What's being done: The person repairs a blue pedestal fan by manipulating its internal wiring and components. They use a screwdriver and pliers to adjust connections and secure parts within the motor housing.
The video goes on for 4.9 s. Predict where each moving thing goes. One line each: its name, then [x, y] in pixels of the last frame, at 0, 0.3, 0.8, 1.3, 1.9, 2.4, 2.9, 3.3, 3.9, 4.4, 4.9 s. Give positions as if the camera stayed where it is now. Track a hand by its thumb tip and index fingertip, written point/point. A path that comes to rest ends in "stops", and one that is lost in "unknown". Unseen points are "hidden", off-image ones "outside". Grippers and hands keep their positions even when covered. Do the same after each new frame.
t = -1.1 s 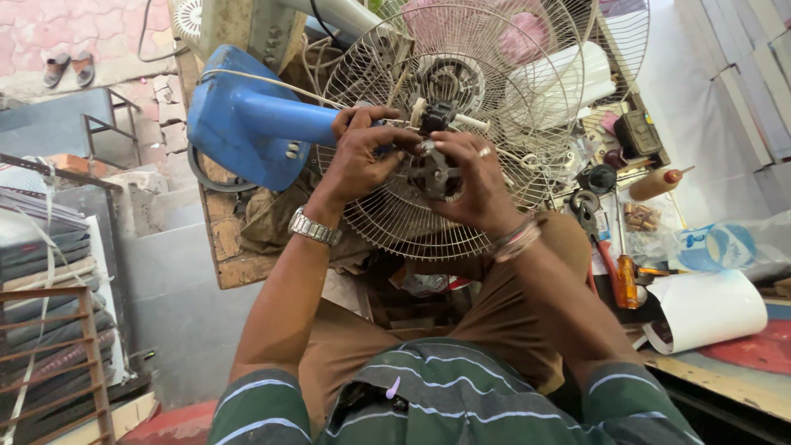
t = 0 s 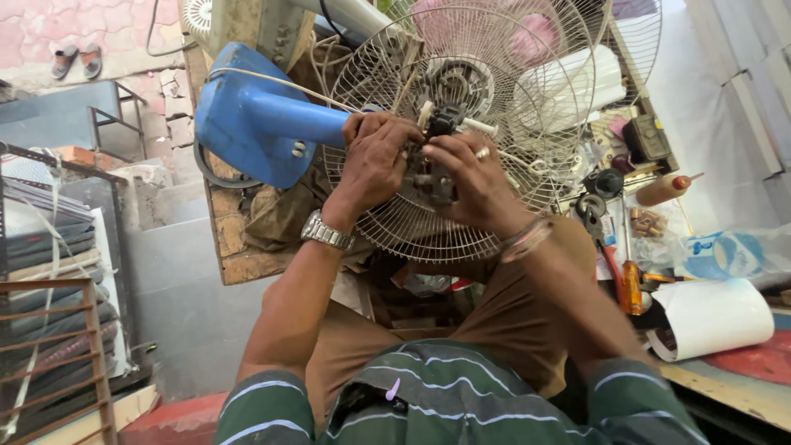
red-handled pliers: [604, 252] [604, 252] [604, 252] [616, 243] [602, 258] [468, 207] [501, 265] [456, 200] [503, 246] [500, 241] [458, 185]
blue fan with exposed motor and wire guard: [426, 173] [433, 169] [444, 163] [458, 164] [441, 163] [441, 161] [444, 168] [436, 165] [435, 165] stops
left hand: [399, 152]/[415, 133] [401, 151]/[418, 130] [423, 153]/[426, 124] [443, 211]/[466, 134] [431, 198]/[442, 134] [434, 195]/[441, 135] [431, 198]/[434, 128] [432, 229]/[418, 188] [440, 213]/[402, 166] [466, 186]/[407, 153] [464, 191]/[407, 154]
right hand: [409, 190]/[425, 128] [409, 183]/[434, 116] [520, 212]/[549, 186] [600, 277]/[609, 254] [558, 273]/[616, 247] [470, 229]/[500, 206] [486, 259]/[520, 230] [478, 223]/[499, 193] [489, 234]/[522, 204] [484, 222]/[510, 188] [475, 207]/[491, 175]

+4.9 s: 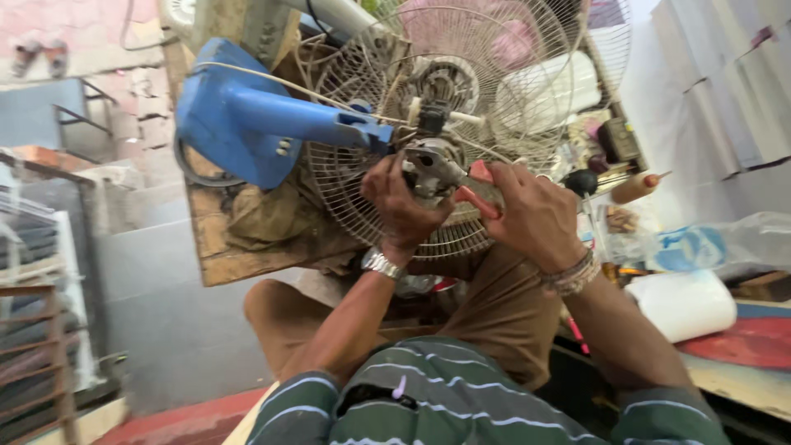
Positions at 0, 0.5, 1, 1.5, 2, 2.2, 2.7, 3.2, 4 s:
red-handled pliers: [459, 180] [465, 199] [569, 187] [590, 242] [596, 256] stops
left hand: [459, 189]/[403, 152] [458, 191]/[404, 153] [445, 198]/[408, 149] [458, 253]/[444, 205] [438, 252]/[435, 210] [427, 240]/[427, 205] [374, 113]/[370, 86] [364, 118]/[359, 105] [363, 125]/[356, 113]
right hand: [471, 203]/[488, 172] [459, 210]/[483, 183] [545, 225]/[583, 198] [580, 282]/[608, 247] [462, 234]/[501, 182] [418, 212]/[447, 135] [416, 205]/[417, 133] [408, 203]/[419, 129] [413, 210]/[429, 141]

